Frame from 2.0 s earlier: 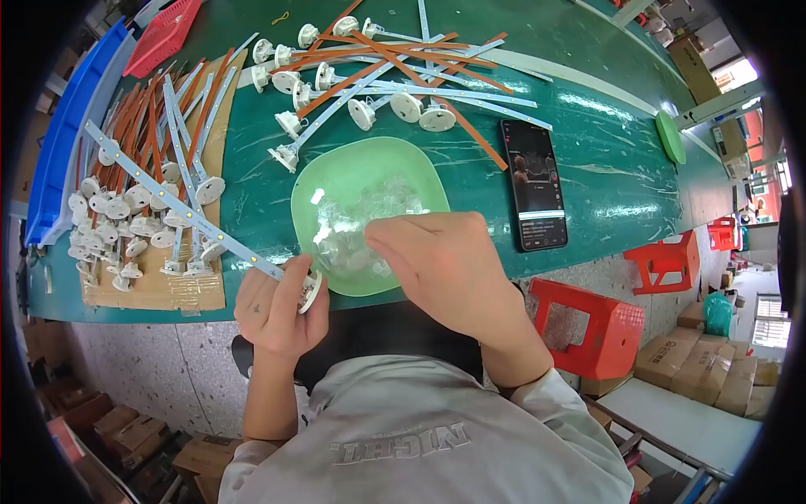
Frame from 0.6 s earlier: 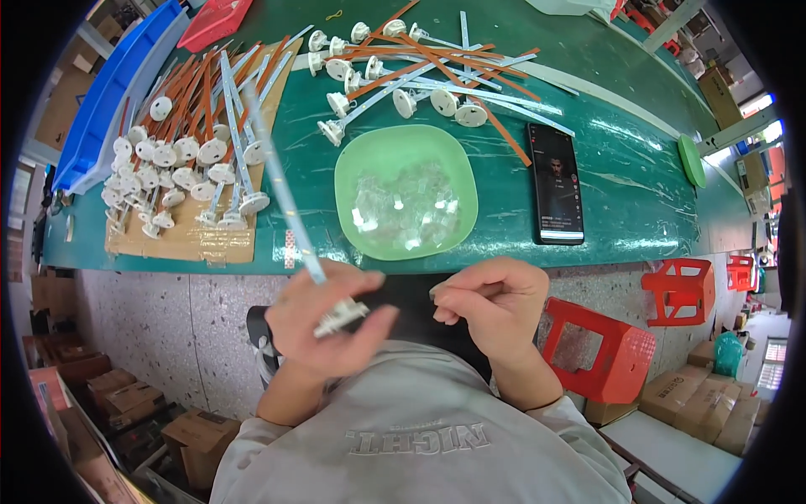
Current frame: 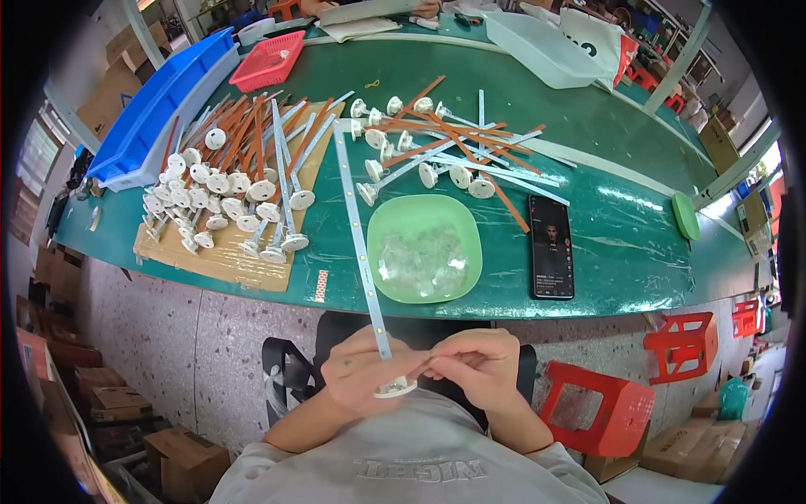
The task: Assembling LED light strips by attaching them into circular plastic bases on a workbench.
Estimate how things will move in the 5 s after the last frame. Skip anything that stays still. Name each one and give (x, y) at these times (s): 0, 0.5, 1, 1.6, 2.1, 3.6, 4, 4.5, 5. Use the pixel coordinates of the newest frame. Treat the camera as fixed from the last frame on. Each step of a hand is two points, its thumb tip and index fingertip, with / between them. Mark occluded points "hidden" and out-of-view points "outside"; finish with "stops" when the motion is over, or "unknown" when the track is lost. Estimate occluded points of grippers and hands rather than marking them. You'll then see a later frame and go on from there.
LED strip with round white base: (360, 256) (371, 272) (379, 273) (374, 270) (313, 362) (293, 353) (273, 323) (182, 259) (114, 209)
left hand: (422, 361)/(419, 358) (412, 384)/(407, 380) (415, 384)/(415, 377) (417, 383)/(418, 373) (410, 417)/(366, 352) (400, 378)/(384, 332) (395, 368)/(390, 326) (236, 316)/(221, 280) (163, 261)/(153, 237)
right hand: (435, 360)/(435, 354) (414, 385)/(419, 377) (427, 380)/(476, 373) (427, 377)/(429, 372) (437, 377)/(440, 377) (412, 354)/(415, 350) (404, 355)/(405, 350) (507, 261)/(505, 259) (503, 255)/(504, 251)

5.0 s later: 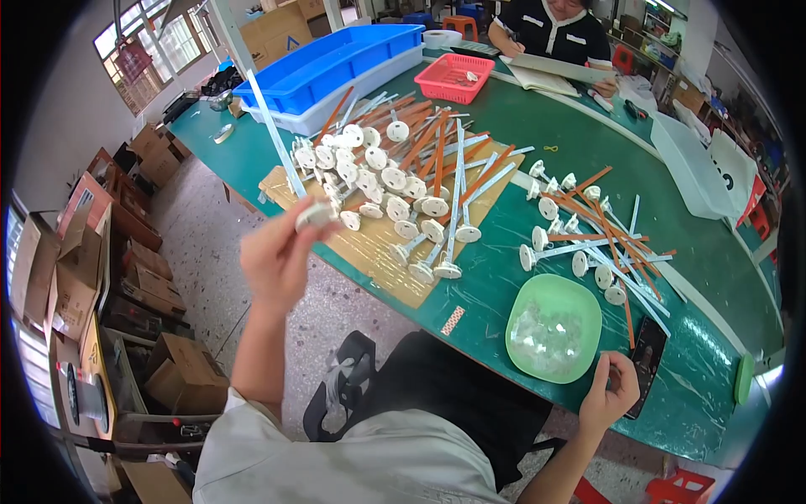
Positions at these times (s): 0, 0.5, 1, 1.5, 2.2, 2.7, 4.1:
LED strip with round white base: (280, 146) (363, 122) hidden hidden hidden hidden hidden
left hand: (311, 224)/(313, 196) (321, 138)/(328, 130) (394, 154)/(402, 130) (473, 295)/(471, 298) (486, 300)/(479, 305) stops
right hand: (604, 359)/(606, 356) (598, 360)/(599, 359) (596, 367)/(600, 366) (591, 372)/(595, 370) (604, 368)/(603, 363) (592, 386)/(587, 386) (631, 322)/(637, 327)

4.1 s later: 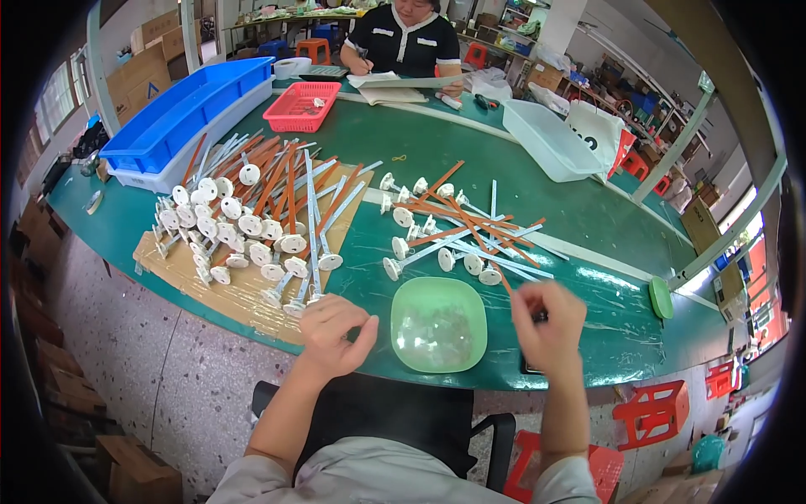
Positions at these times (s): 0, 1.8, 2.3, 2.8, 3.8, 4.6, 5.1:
LED strip with round white base: (481, 242) (492, 248) (493, 228) (494, 218) (505, 348) (402, 311) (380, 297)
right hand: (517, 298)/(524, 300) (490, 243)/(477, 236) (495, 233)/(487, 226) (492, 223)/(487, 218) (495, 362)/(489, 368) (411, 433)/(419, 430) (416, 431)/(410, 423)

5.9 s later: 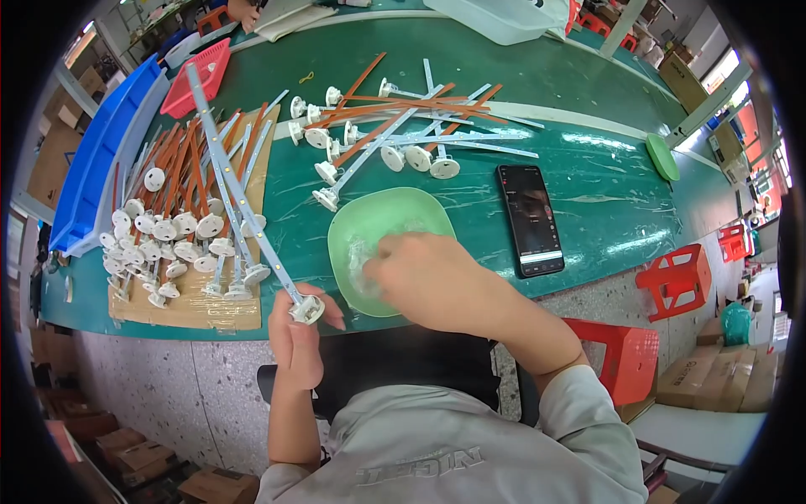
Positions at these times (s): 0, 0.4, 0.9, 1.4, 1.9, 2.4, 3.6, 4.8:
LED strip with round white base: (244, 205) (234, 204) (217, 218) (303, 443) (338, 460) (318, 450) (299, 423) (277, 446)
left hand: (291, 319)/(316, 286) (304, 322)/(318, 289) (316, 328)/(318, 292) (338, 417)/(315, 368) (369, 448)/(376, 389) (367, 412)/(384, 382) (341, 384)/(368, 366) (356, 386)/(365, 369)
right hand: (399, 286)/(389, 274) (407, 291)/(393, 283) (399, 281)/(392, 275) (401, 364)/(404, 359) (402, 406)/(411, 397) (393, 413)/(400, 406) (407, 406)/(419, 385) (389, 425)/(382, 425)

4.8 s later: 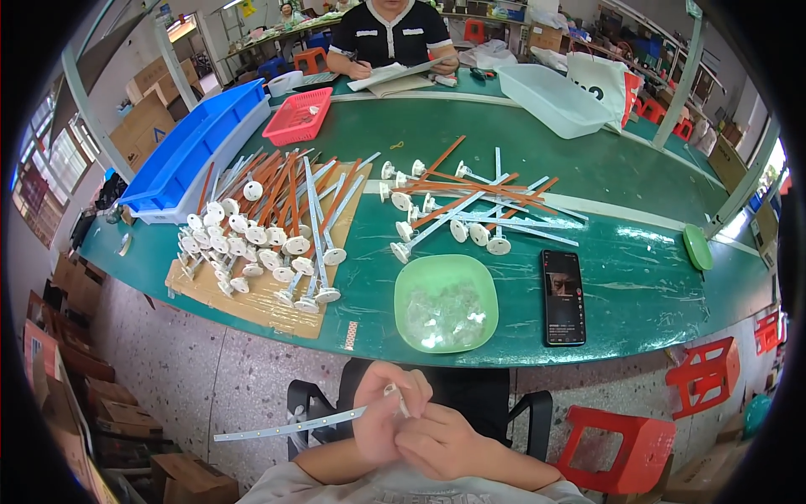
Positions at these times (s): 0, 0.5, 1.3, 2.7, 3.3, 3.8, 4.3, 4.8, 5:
LED strip with round white base: (306, 426) (298, 427) (298, 439) (297, 427) (297, 427) (303, 443) (310, 435) (311, 445) (297, 437)
left hand: (392, 395)/(403, 384) (392, 395)/(403, 387) (382, 425)/(396, 415) (381, 411)/(394, 405) (386, 403)/(396, 395) (394, 395)/(387, 372) (418, 411)/(412, 370) (416, 415)/(411, 377) (411, 409)/(411, 383)
right hand: (404, 446)/(399, 439) (398, 441)/(402, 423) (419, 410)/(426, 403) (419, 406)/(428, 400) (432, 401)/(435, 397) (436, 402)/(441, 400) (432, 406)/(437, 401) (429, 407)/(432, 401) unknown

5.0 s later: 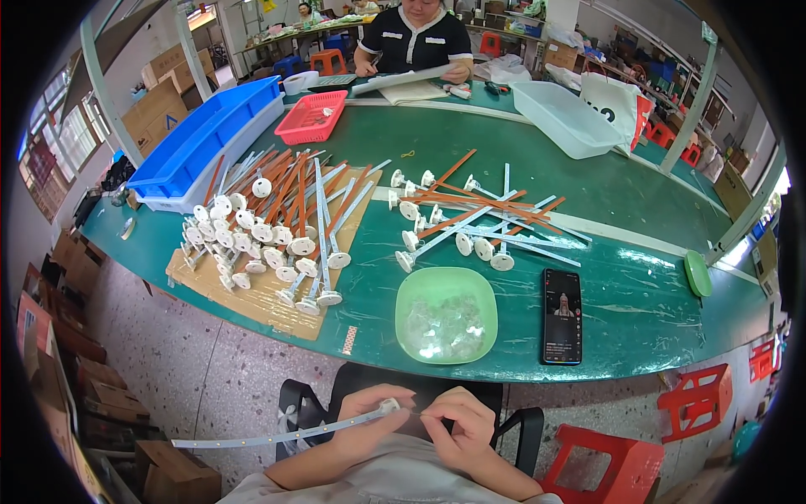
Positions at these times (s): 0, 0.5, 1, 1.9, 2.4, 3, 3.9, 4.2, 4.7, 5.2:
LED strip with round white base: (290, 436) (279, 412) (309, 412) (316, 409) (316, 409) (315, 413) (333, 389) (299, 331) (289, 421) (298, 395)
left hand: (406, 416)/(407, 390) (377, 390)/(408, 402) (367, 393)/(401, 402) (404, 431)/(406, 402) (404, 441)/(406, 403) (406, 442)/(406, 407) (381, 423)/(393, 387) (391, 427)/(388, 404) (392, 438)/(398, 395) (404, 436)/(403, 386)

